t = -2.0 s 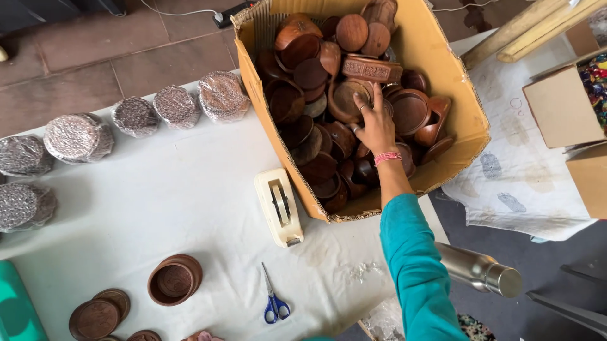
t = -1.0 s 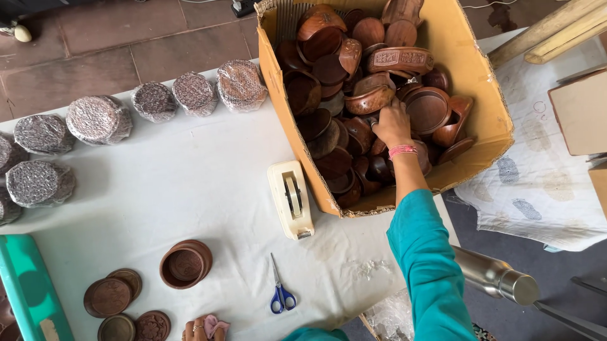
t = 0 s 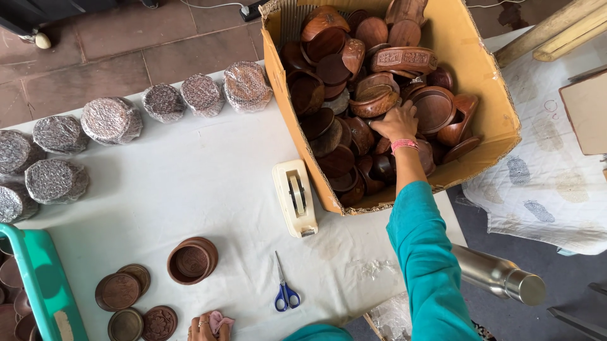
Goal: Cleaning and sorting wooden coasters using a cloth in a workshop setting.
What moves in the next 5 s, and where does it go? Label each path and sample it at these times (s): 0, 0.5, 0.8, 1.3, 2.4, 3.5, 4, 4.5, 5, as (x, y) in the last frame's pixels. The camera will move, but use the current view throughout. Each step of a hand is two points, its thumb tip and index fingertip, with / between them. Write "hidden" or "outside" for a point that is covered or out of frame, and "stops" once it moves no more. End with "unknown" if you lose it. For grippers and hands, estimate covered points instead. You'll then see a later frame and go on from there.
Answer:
pink cloth: (220, 322) (219, 320) (222, 315) (223, 307) (197, 298) (219, 333) (213, 299) (159, 324) outside
brown wooden coaster: hidden hidden (417, 93) (405, 143) (213, 321) (174, 317) (149, 340) (181, 327) (201, 318)
brown wooden coaster: hidden hidden hidden hidden hidden (142, 307) (122, 315) stops
left hand: (227, 322)/(221, 321) (222, 318)/(218, 322) (223, 315)/(215, 308) (225, 312)/(214, 300) (195, 313)/(211, 296) (127, 324)/(165, 306) outside/(137, 320) (147, 331)/(176, 311) (176, 319)/(198, 301)
right hand: (372, 126)/(391, 108) (374, 123)/(390, 111) (405, 99)/(423, 91) (401, 151)/(418, 129) outside/(194, 337) (211, 304)/(219, 289) (209, 323)/(194, 314) outside/(150, 340) (197, 334)/(194, 311)

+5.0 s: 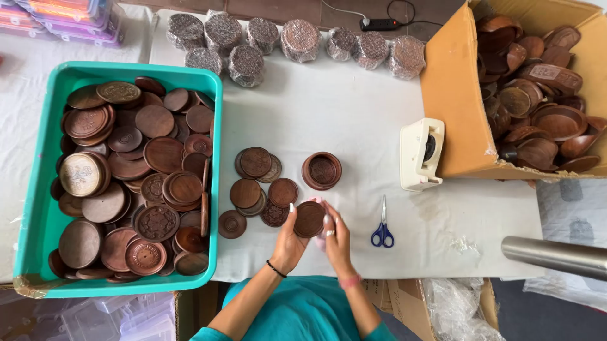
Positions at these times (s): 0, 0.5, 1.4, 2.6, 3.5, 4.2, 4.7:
pink cloth: (322, 232) (306, 212) (329, 213) (317, 212) (318, 215) (329, 221) (327, 202)
brown wooden coaster: (308, 219) (304, 220) (324, 173) (319, 168) (319, 168) (319, 168) hidden
reddish wooden coaster: (283, 192) (283, 192) (278, 189) (300, 214) (289, 204) (322, 183) (320, 169)
left hand: (294, 208)/(313, 203) (296, 210)/(306, 203) (291, 209)/(278, 186) (302, 205)/(309, 202) (284, 201)/(298, 190) (282, 198)/(290, 191) (275, 199)/(280, 195)
right hand: (322, 219)/(321, 201) (306, 234)/(306, 208) (332, 179)/(332, 191) (327, 219)/(326, 203) (304, 237)/(304, 221) (333, 193)/(330, 198) (333, 174)/(338, 192)

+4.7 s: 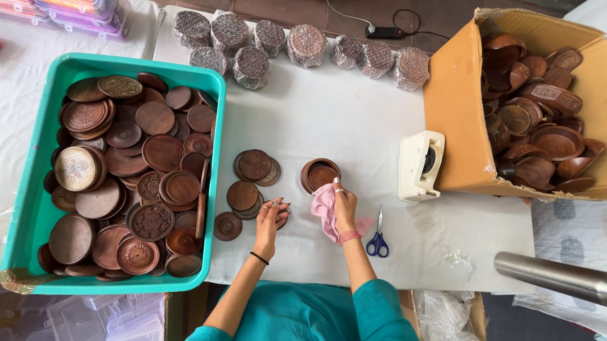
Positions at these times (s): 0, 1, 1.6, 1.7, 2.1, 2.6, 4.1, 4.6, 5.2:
pink cloth: (327, 210) (361, 227) (361, 223) (361, 223) (357, 226) (290, 216) (367, 233) (369, 236) (367, 230)
brown wooden coaster: (242, 195) (242, 195) (242, 195) (242, 195) (245, 194) (289, 194) (329, 176) (326, 176) (323, 176)
left hand: (275, 204)/(281, 201) (282, 207)/(287, 204) (282, 207)/(288, 205) (282, 208)/(288, 206) (266, 198)/(254, 183) (266, 198)/(279, 189) (278, 202)/(291, 200) (279, 204)/(291, 202) (284, 206)/(295, 206)
right hand: (335, 182)/(338, 201) (313, 197)/(321, 167) (317, 201)/(329, 172) (316, 201)/(326, 171) (316, 203)/(328, 172) (285, 224)/(284, 204) (332, 201)/(345, 183) (320, 209)/(325, 181) (318, 197)/(322, 180)

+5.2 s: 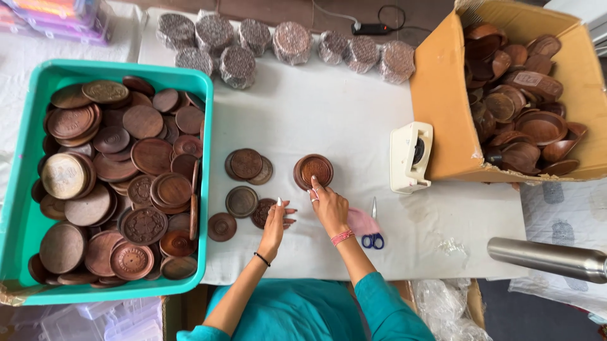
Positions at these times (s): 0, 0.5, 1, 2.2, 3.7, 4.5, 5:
pink cloth: (361, 223) (365, 203) (372, 217) (371, 213) (361, 224) (361, 234) (391, 261)
round wooden coaster holder: (313, 172) (313, 172) (313, 172) (315, 169) (309, 196) stops
brown wooden coaster: (316, 171) (320, 168) (323, 170) (318, 167) (311, 196) stops
left hand: (278, 203)/(289, 202) (286, 204)/(291, 207) (304, 211)/(308, 211) (314, 194)/(305, 174) (300, 189)/(293, 181) (299, 186)/(296, 184) (297, 191)/(296, 182)
right hand: (312, 192)/(315, 175) (318, 183)/(319, 177) (326, 184)/(328, 180) (324, 191)/(318, 165) (315, 221)/(321, 198) (315, 219)/(321, 197) (373, 224)/(384, 224)

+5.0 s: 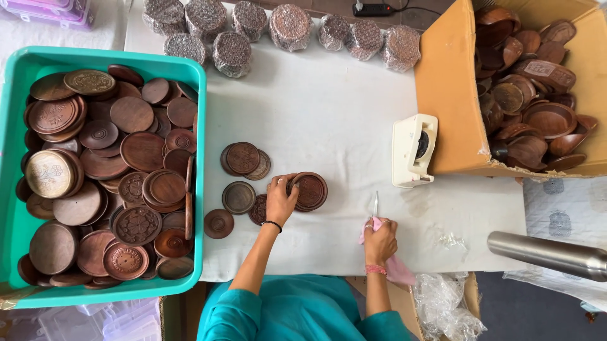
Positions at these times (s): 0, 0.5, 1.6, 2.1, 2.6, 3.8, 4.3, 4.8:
pink cloth: (389, 256) (335, 223) (356, 226) (359, 232) (305, 227) (302, 225) (326, 218) (306, 208)
blue-handled scissors: (376, 216) (321, 202) (367, 206) (379, 215) stops
dark floral-carved wooden coaster: (259, 209) (259, 209) (259, 209) (259, 209) (259, 209) (261, 203) (299, 223) (289, 212)
dark grey-brown rimmed coaster: (239, 197) (239, 197) (239, 197) (238, 194) (234, 192) (219, 181) stops
left hand: (295, 186)/(294, 176) (294, 188)/(294, 176) (293, 186)/(292, 176) (254, 193)/(237, 177) (253, 201)/(237, 183) (263, 203)/(243, 184) (294, 208)/(311, 205) (275, 198)/(301, 193)
right hand: (371, 219)/(382, 219) (322, 201)/(323, 210) (360, 207)/(365, 205) (345, 216)/(349, 205) (308, 225)/(314, 208) (309, 224)/(316, 208) (311, 214)/(312, 195) (301, 229)/(296, 207)

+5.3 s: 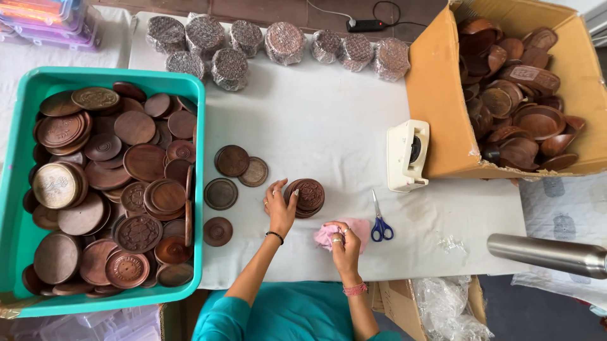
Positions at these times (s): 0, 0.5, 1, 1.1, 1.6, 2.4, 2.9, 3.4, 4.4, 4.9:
pink cloth: (341, 234) (347, 216) (342, 218) (342, 218) (341, 218) (335, 226) (335, 216) stops
left hand: (295, 192)/(285, 180) (296, 190)/(294, 178) (297, 193)/(294, 178) (298, 193)/(295, 178) (306, 200)/(293, 178) (306, 198)/(293, 178) (311, 196)/(291, 178) (309, 196)/(290, 180) (318, 211)/(305, 182) (310, 218)/(301, 187)
right hand: (337, 235)/(327, 226) (315, 206)/(317, 186) (316, 206)/(319, 186) (316, 205)/(319, 186) (314, 202)/(317, 185) (323, 203)/(321, 200) (313, 200)/(313, 198) (314, 202)/(315, 198) (332, 198)/(325, 199) (332, 201)/(327, 203)

